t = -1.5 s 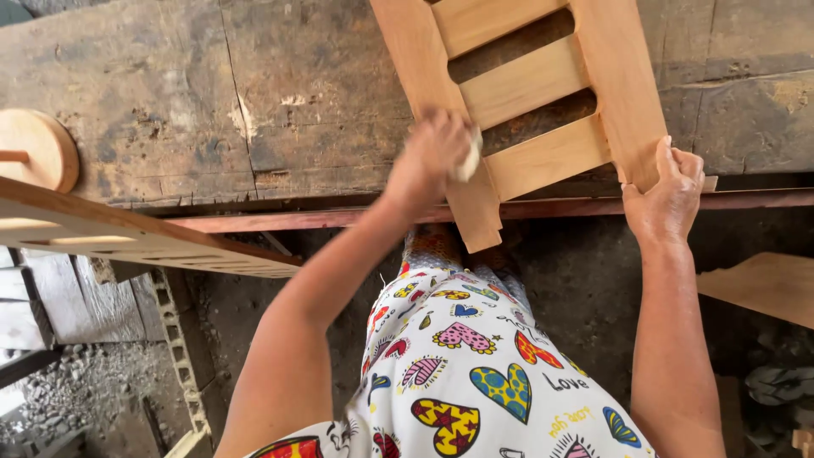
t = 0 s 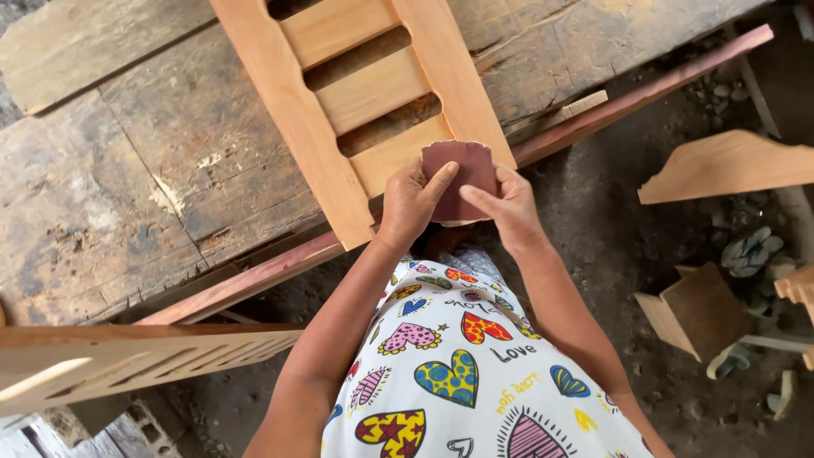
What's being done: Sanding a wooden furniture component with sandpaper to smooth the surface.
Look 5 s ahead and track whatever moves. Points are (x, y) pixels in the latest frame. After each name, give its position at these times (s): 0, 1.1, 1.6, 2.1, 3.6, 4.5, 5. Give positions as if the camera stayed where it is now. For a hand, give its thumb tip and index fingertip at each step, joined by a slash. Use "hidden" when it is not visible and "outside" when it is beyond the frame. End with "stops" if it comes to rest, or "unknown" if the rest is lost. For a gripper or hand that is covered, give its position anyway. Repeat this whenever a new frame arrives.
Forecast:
folded reddish-brown sandpaper: (459, 179) (438, 47) (478, 123) (431, 46) outside outside (423, 8)
left hand: (451, 164)/(446, 164) (389, 206)/(358, 185) (390, 201)/(357, 182) (388, 205)/(357, 184) (335, 133)/(309, 113) (331, 132)/(305, 109) (331, 130)/(304, 108)
right hand: (461, 187)/(470, 167) (439, 79)/(433, 49) (474, 151)/(462, 123) (431, 76)/(420, 54) (402, 24)/outside outside (411, 42)/outside

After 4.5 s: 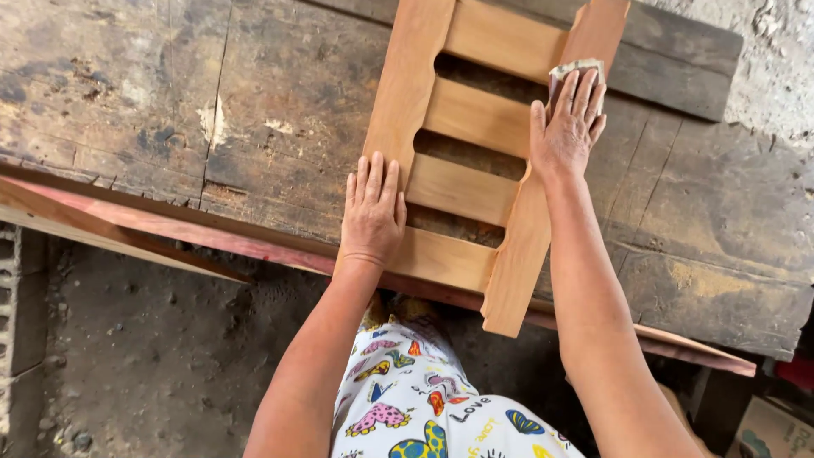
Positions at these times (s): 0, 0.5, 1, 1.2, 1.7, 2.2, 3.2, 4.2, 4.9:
folded reddish-brown sandpaper: (576, 85) (551, 169) (561, 136) (566, 120) (575, 107) (590, 51) hidden (594, 110) (614, 45)
right hand: (533, 109)/(574, 77) (520, 182)/(552, 155) unknown

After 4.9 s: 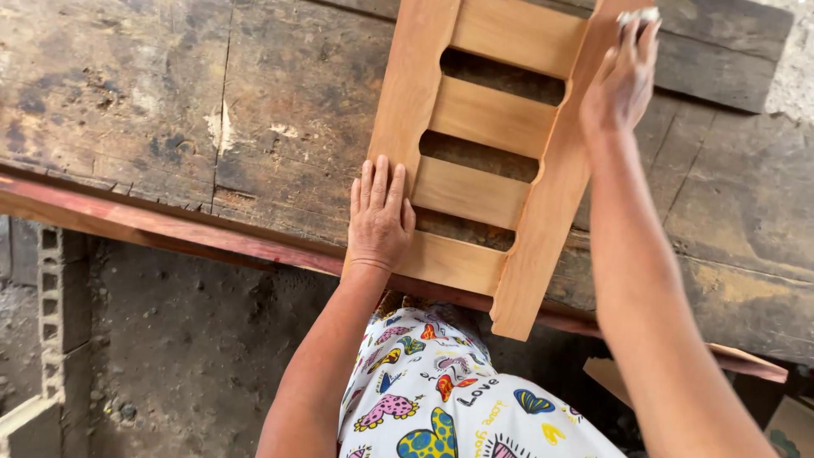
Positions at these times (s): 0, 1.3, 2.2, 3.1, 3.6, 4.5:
folded reddish-brown sandpaper: (637, 28) (566, 174) (566, 196) (543, 241) (560, 213) (564, 194)
right hand: (618, 53)/(631, 15) (545, 187)/(561, 159) (548, 218)/(560, 197) (527, 260)/(540, 236) (545, 232)/(553, 208) (548, 213)/(556, 191)

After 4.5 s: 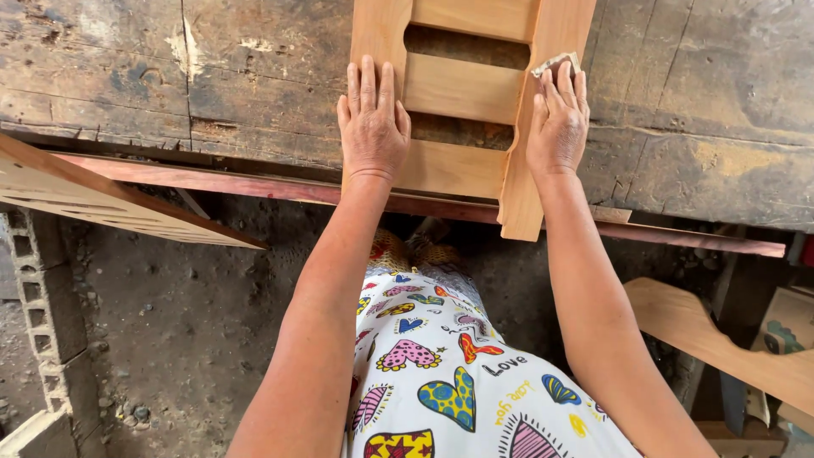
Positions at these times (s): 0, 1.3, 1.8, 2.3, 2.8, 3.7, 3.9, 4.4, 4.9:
folded reddish-brown sandpaper: (556, 75) (534, 190) (568, 17) (538, 179) outside (568, 1) outside (561, 51) (535, 186)
right hand: (542, 100)/(548, 74) (518, 208)/(522, 184) (549, 47)/(556, 19) (517, 198)/(523, 174) (565, 8)/outside (552, 28)/(557, 1) outside outside (515, 204)/(522, 179)

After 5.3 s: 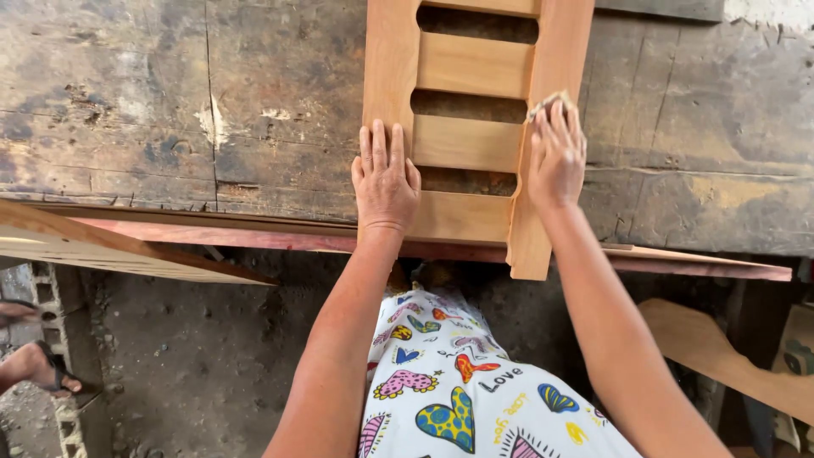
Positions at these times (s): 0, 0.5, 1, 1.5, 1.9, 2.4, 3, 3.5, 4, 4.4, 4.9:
folded reddish-brown sandpaper: (552, 114) (545, 195) (554, 119) (542, 190) (552, 126) (550, 120) (502, 243) (423, 252) (378, 234) (387, 148) (373, 188)
left hand: (406, 161)/(397, 124) (407, 159)/(397, 123) (405, 162)/(396, 123) (405, 158)/(396, 122) (406, 159)/(396, 121) (406, 160)/(397, 122) (454, 227)/(449, 193) (427, 236)/(430, 231) (389, 252)/(401, 222) (399, 168)/(410, 143) (390, 198)/(396, 172)
right hand: (536, 135)/(542, 111) (525, 210)/(529, 188) (537, 137)/(544, 115) (526, 207)/(527, 182) (537, 147)/(540, 123) (530, 143)/(534, 118) (514, 242)/(512, 229) (452, 243)/(442, 233) (523, 204)/(538, 183) (525, 206)/(537, 184) (524, 148)/(543, 121)

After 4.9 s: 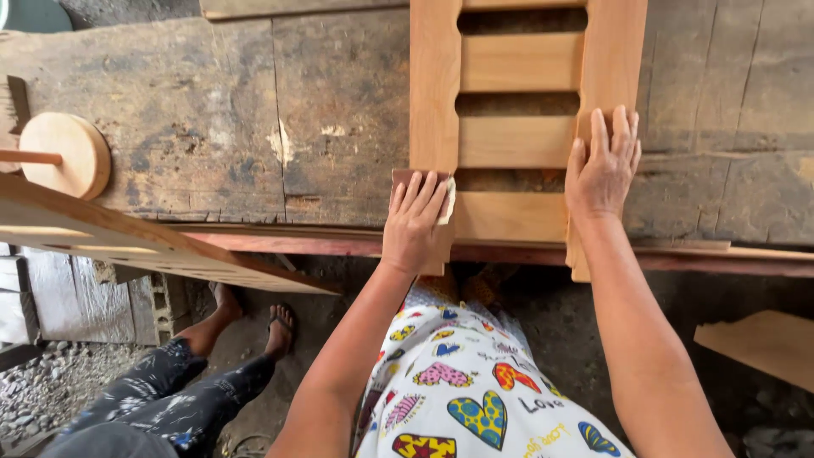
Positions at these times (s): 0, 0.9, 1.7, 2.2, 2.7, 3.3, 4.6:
folded reddish-brown sandpaper: (424, 196) (431, 19) (475, 132) (503, 153) (542, 136) (529, 209) (518, 211)
left hand: (440, 205)/(445, 178) (451, 40)/outside (486, 159)/(497, 121) (490, 182)/(530, 157) (532, 167)/(564, 137) (527, 234)/(553, 214) (511, 239)/(544, 220)
right hand: (579, 144)/(598, 114) (586, 136)/(603, 107) (582, 139)/(601, 108) (604, 138)/(607, 114) (601, 140)/(602, 117) (596, 143)/(597, 121) (564, 253)/(579, 227)

